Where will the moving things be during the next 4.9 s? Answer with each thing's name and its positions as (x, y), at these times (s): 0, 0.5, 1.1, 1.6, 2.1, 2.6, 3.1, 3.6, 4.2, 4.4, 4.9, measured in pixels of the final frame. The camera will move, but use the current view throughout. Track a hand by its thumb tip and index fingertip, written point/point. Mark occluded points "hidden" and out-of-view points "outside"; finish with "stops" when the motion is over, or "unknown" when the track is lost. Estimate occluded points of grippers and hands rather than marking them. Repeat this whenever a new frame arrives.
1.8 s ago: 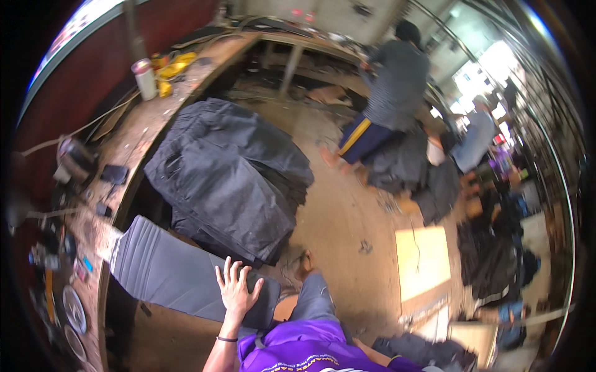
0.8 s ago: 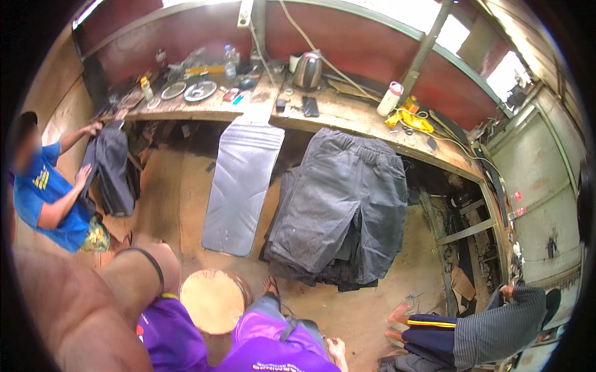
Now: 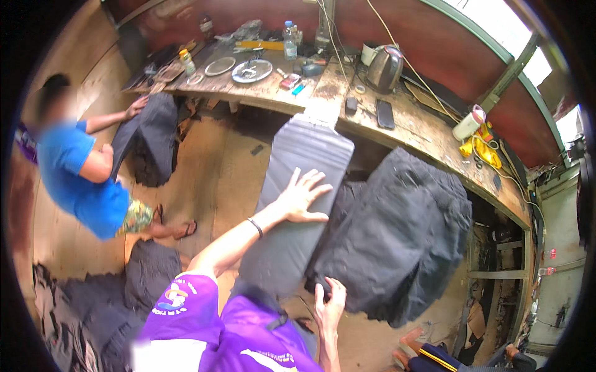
orange-handled screwdriver: (316, 62) (316, 62) (306, 58) (308, 193) (323, 130) (325, 126) (329, 117) (333, 109) hidden hidden hidden
left hand: (324, 213)/(329, 186) (309, 64)/(312, 61) (299, 66)/(295, 65) (279, 196)/(289, 194) (305, 135)/(299, 131) (312, 136)/(322, 129) (314, 143)/(325, 140) (316, 143)/(320, 139) (318, 138)/(325, 136) stops
right hand: (317, 287)/(326, 279) (290, 247)/(311, 246) (289, 246)/(311, 241) (292, 198)/(318, 204) (318, 137)/(330, 134) (322, 127)/(329, 134) (316, 121)/(319, 124) (322, 113)/(327, 121) (326, 110)/(328, 120) (323, 114)/(327, 119) (327, 114)/(333, 123)

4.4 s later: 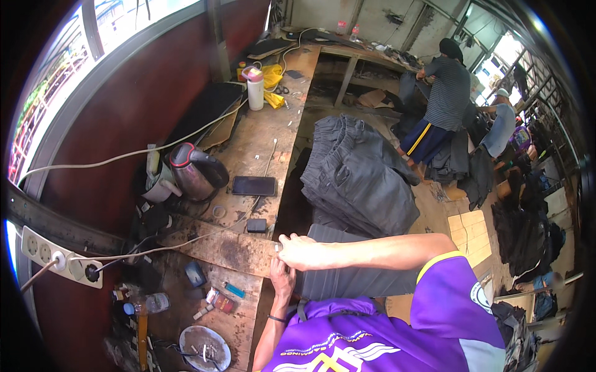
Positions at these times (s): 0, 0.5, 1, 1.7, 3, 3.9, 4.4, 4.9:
orange-handled screwdriver: hidden hidden hidden hidden (335, 253) (336, 250) (335, 246) (316, 266)
left hand: (293, 264)/(290, 257) (293, 263)/(291, 259) (292, 264)/(288, 254) (293, 262)/(289, 255) (289, 260)/(283, 258) (291, 256)/(283, 259) (223, 232)/(219, 232) (253, 262)/(246, 257)
right hand: (285, 260)/(287, 255) (284, 256)/(289, 248) (289, 260)/(290, 252) (288, 262)/(291, 255) (332, 255)/(332, 250) (337, 255)/(338, 250) (337, 254)/(339, 249) (322, 270)/(324, 260)

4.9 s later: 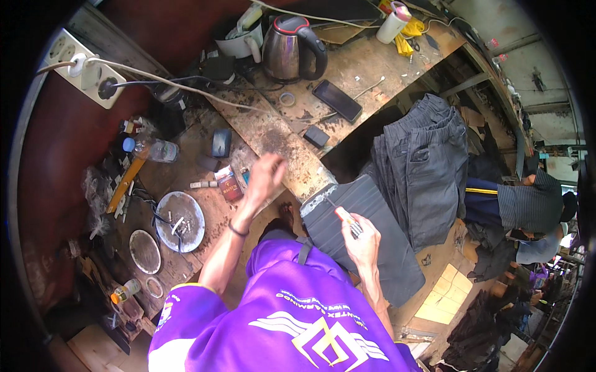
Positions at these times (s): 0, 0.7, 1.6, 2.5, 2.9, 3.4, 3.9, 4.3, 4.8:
orange-handled screwdriver: (343, 214) (322, 211) hidden hidden hidden hidden hidden hidden (311, 199)
left hand: (286, 168)/(284, 158) (308, 210)/(310, 199) (307, 213)/(307, 206) (307, 214)/(309, 207) (306, 211)/(306, 203) (306, 208)/(304, 201) (306, 204)/(306, 196) (306, 207)/(303, 199) (309, 205)/(309, 210)
right hand: (346, 222)/(354, 215) (327, 213)/(335, 215) (299, 216)/(307, 211) (302, 212)/(313, 214) (303, 207)/(309, 207) (305, 205)/(311, 204) (306, 206)/(310, 205) (314, 200)/(327, 204) (324, 213)/(322, 206)

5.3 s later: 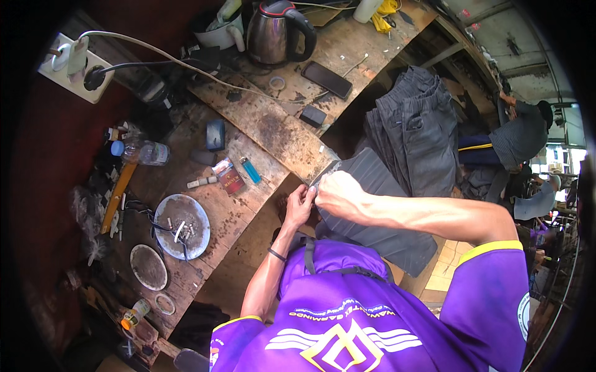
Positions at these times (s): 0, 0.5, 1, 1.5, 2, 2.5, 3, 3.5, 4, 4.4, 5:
orange-handled screwdriver: (324, 181) (330, 184) (335, 187) (333, 187) (333, 188) hidden hidden hidden (321, 178) (312, 181) (314, 179)
right hand: (333, 200)/(334, 196) (331, 192)/(336, 191) (334, 188)/(337, 186) (336, 190)/(341, 189) (336, 191)/(337, 187) (336, 196)/(337, 191) (333, 200)/(335, 194) (336, 202)/(338, 197) (315, 183)/(325, 182) (317, 187)/(320, 179) (316, 187)/(322, 186)

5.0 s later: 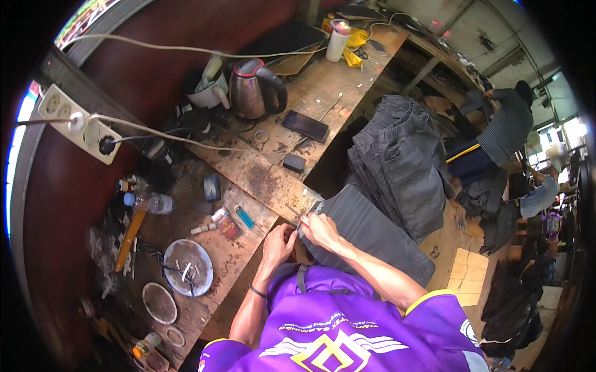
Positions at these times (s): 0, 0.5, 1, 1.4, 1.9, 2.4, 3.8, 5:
orange-handled screwdriver: (304, 219) (301, 220) (326, 218) (337, 224) (342, 225) (342, 225) (415, 283) (420, 286)
left hand: (296, 233)/(292, 231) (297, 231)/(294, 227) (301, 233)/(304, 224) (301, 231)/(300, 225) (304, 229)/(298, 226) (305, 224)/(295, 222) (339, 216)/(341, 202) (405, 282)/(411, 276)
right hand: (306, 227)/(311, 225) (307, 227)/(309, 221) (318, 225)/(324, 215) (330, 224)/(335, 219) (333, 223)/(337, 221) (334, 222)/(337, 221) (410, 288)/(417, 283) (420, 288)/(420, 294)

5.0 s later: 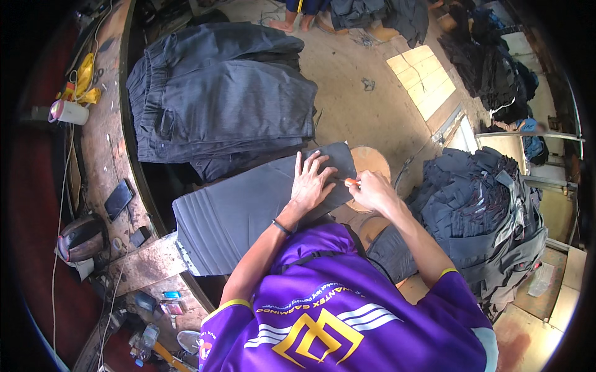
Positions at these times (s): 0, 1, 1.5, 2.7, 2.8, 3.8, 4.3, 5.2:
orange-handled screwdriver: (349, 181) (342, 178) (342, 178) (346, 183) (345, 180) (341, 175) (342, 175) (373, 154)
right hand: (351, 185)/(360, 186) (342, 186)/(343, 174) (339, 185)/(344, 174) (347, 192)/(351, 183) (347, 188)/(354, 180) (343, 181)/(349, 168) (343, 183)/(348, 169) (378, 158)/(381, 150)

